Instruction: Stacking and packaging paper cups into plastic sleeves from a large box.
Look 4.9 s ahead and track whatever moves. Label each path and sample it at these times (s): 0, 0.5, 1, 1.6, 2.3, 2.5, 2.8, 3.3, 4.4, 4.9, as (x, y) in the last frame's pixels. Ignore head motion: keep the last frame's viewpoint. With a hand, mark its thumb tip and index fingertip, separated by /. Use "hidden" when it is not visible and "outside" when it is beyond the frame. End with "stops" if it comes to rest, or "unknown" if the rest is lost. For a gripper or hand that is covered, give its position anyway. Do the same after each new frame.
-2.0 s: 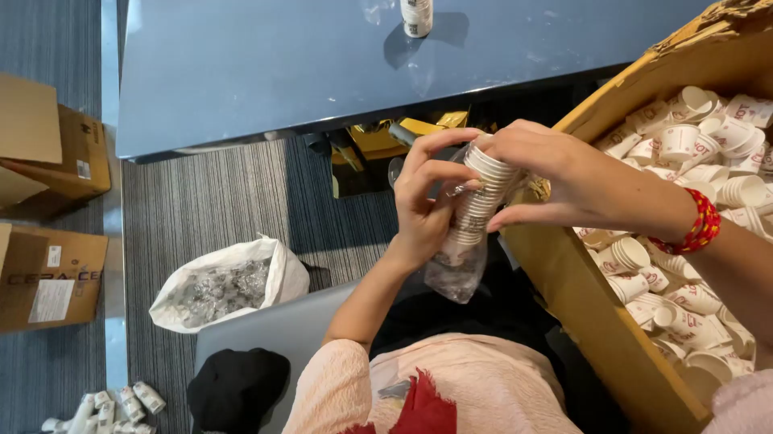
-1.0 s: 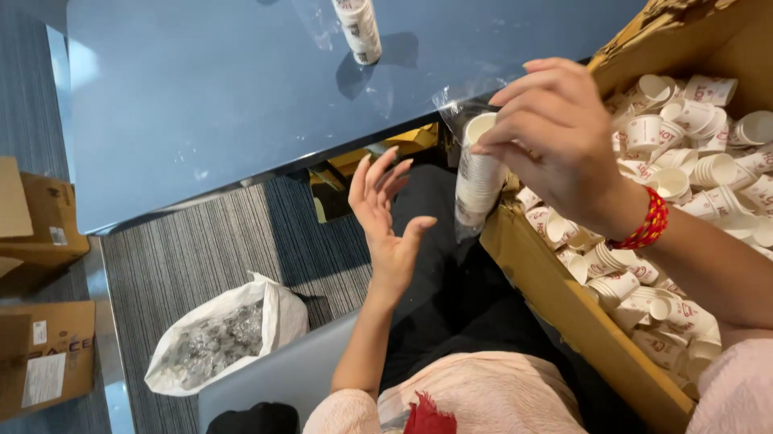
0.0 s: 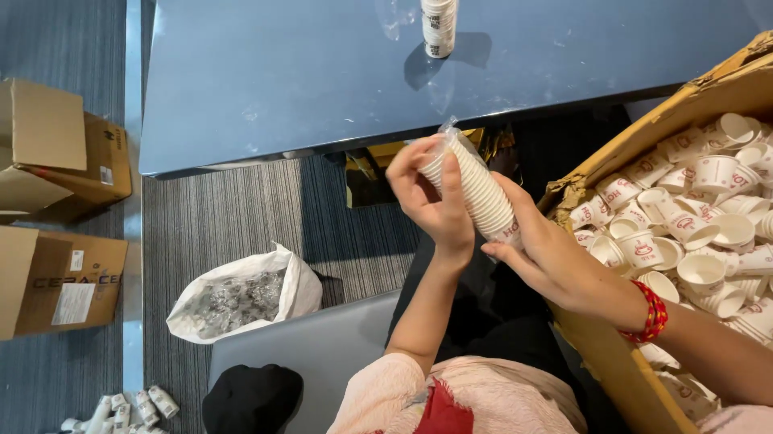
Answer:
stack of paper cups in clear plastic sleeve: (475, 190) (487, 178) (401, 107) (410, 33) stops
large cardboard box of paper cups: (682, 241) (682, 241) (682, 241) (682, 241) outside outside outside outside (757, 244) (768, 259)
left hand: (451, 158)/(427, 147) (477, 190)/(470, 116) (436, 114)/(400, 89) (432, 69)/(364, 43) (607, 273)/(599, 263) (606, 270)/(594, 265) (601, 269)/(587, 264) (586, 275)/(576, 269) stops
right hand: (488, 248)/(498, 176) (500, 231)/(515, 180) (479, 249)/(491, 181) (476, 268)/(478, 196) (659, 263)/(657, 231) (610, 278)/(606, 229) (596, 271)/(598, 225) (604, 253)/(603, 217) (593, 262)/(586, 223) (592, 261)/(584, 224)

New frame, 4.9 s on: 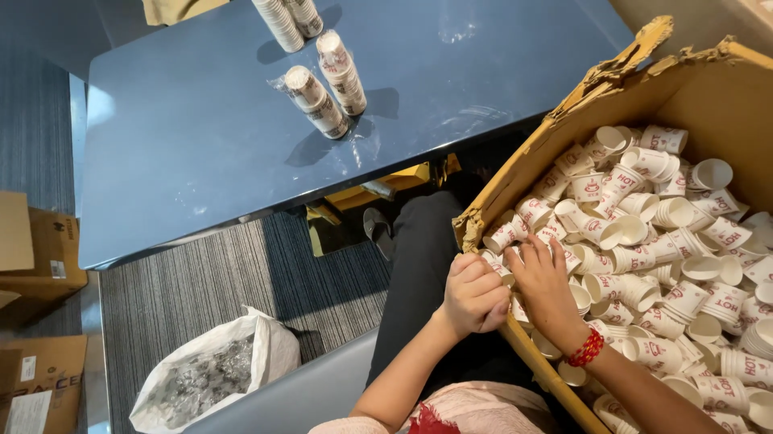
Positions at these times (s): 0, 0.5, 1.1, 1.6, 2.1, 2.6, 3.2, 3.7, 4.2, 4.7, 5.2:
large cardboard box of paper cups: (640, 259) (650, 261) (665, 262) stops
left hand: (511, 299)/(504, 295) (511, 304)/(503, 298) (512, 267)/(517, 262) (505, 244)/(505, 251) (447, 277)/(464, 306) (444, 175)/(436, 185) (460, 298)/(442, 300) (545, 173)/(541, 200) (557, 220)/(554, 216) (546, 224)/(550, 217) (569, 238)/(548, 226)
right hand: (524, 280)/(508, 246) (526, 279)/(508, 250) (545, 291)/(517, 257) (550, 273)/(529, 251) unknown

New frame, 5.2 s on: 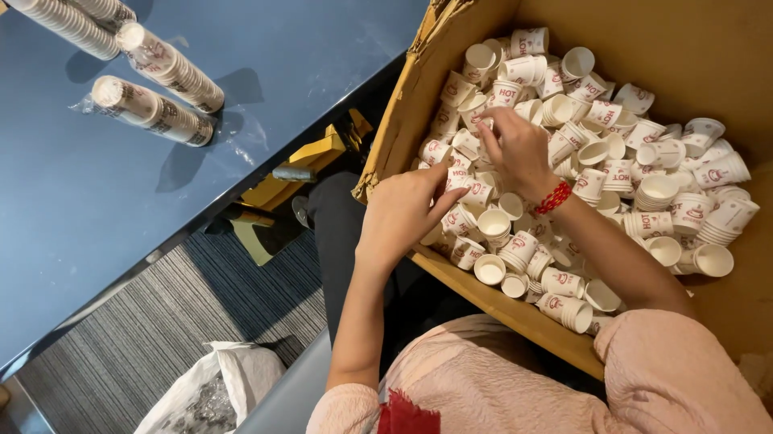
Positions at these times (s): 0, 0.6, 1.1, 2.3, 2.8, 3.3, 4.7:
bare stack of white paper cups: hidden (591, 48) (509, 77) (545, 95) (586, 63) (548, 104) (438, 200)
left hand: (464, 187)/(443, 181) (472, 199)/(439, 198) (468, 202)/(440, 198) (463, 202)/(430, 202) (458, 202)/(425, 203) (459, 203)/(427, 202) (459, 216)/(448, 165)
right hand: (475, 129)/(483, 126) (594, 59)/(591, 62) (506, 86)/(513, 86) (522, 114)/(541, 105) (564, 85)/(589, 73) (531, 120)/(552, 104) (509, 183)/(501, 180)

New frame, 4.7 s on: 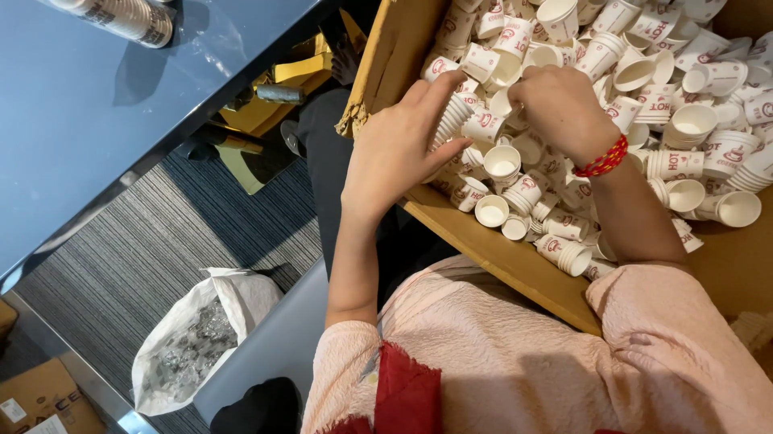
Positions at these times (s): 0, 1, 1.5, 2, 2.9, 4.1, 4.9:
bare stack of white paper cups: (444, 123) (454, 110) (457, 109) (488, 103) (465, 116) (336, 123) (163, 48)
left hand: (468, 142)/(458, 78) (465, 136)/(466, 55) (465, 136)/(468, 58) (458, 150)/(474, 60) (290, 99)/(319, 70) (254, 131)/(275, 70) (169, 44)/(109, 49)
right hand: (525, 110)/(516, 106) (562, 124)/(548, 110) (564, 110)/(556, 100) (529, 75)/(511, 65) (507, 126)/(487, 103) (425, 157)/(437, 167) (482, 165)/(454, 117)

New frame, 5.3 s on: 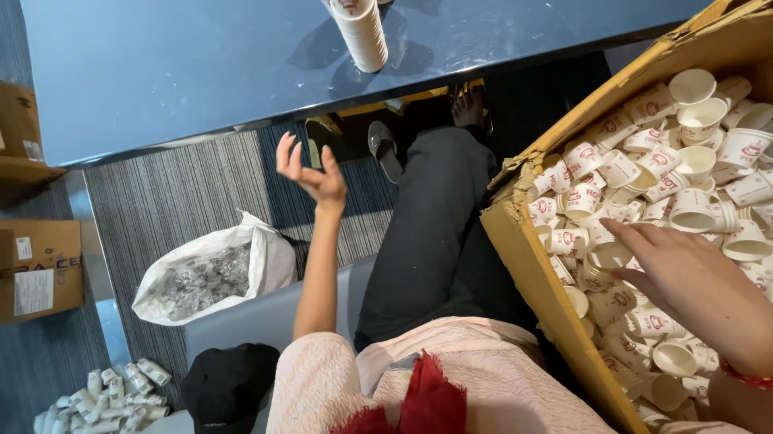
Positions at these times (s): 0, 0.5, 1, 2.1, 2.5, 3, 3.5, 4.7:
white sack of plastic sleeves: (214, 271) (231, 276) (229, 265) (292, 218) stops
left hand: (325, 146)/(298, 145) (298, 256)/(270, 256) (300, 252)/(293, 254) (322, 209)/(318, 231) (314, 197)/(289, 214) (316, 217)/(309, 218) (296, 232)/(303, 227) (334, 211)/(320, 210)

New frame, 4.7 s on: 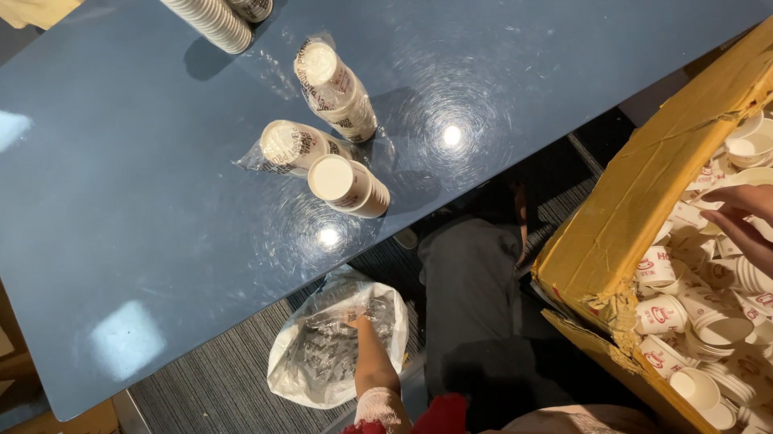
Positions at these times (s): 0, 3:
left hand: (362, 294)/(348, 296) (371, 305)/(332, 306)
right hand: (706, 212)/(709, 198) (744, 199)/(750, 193)

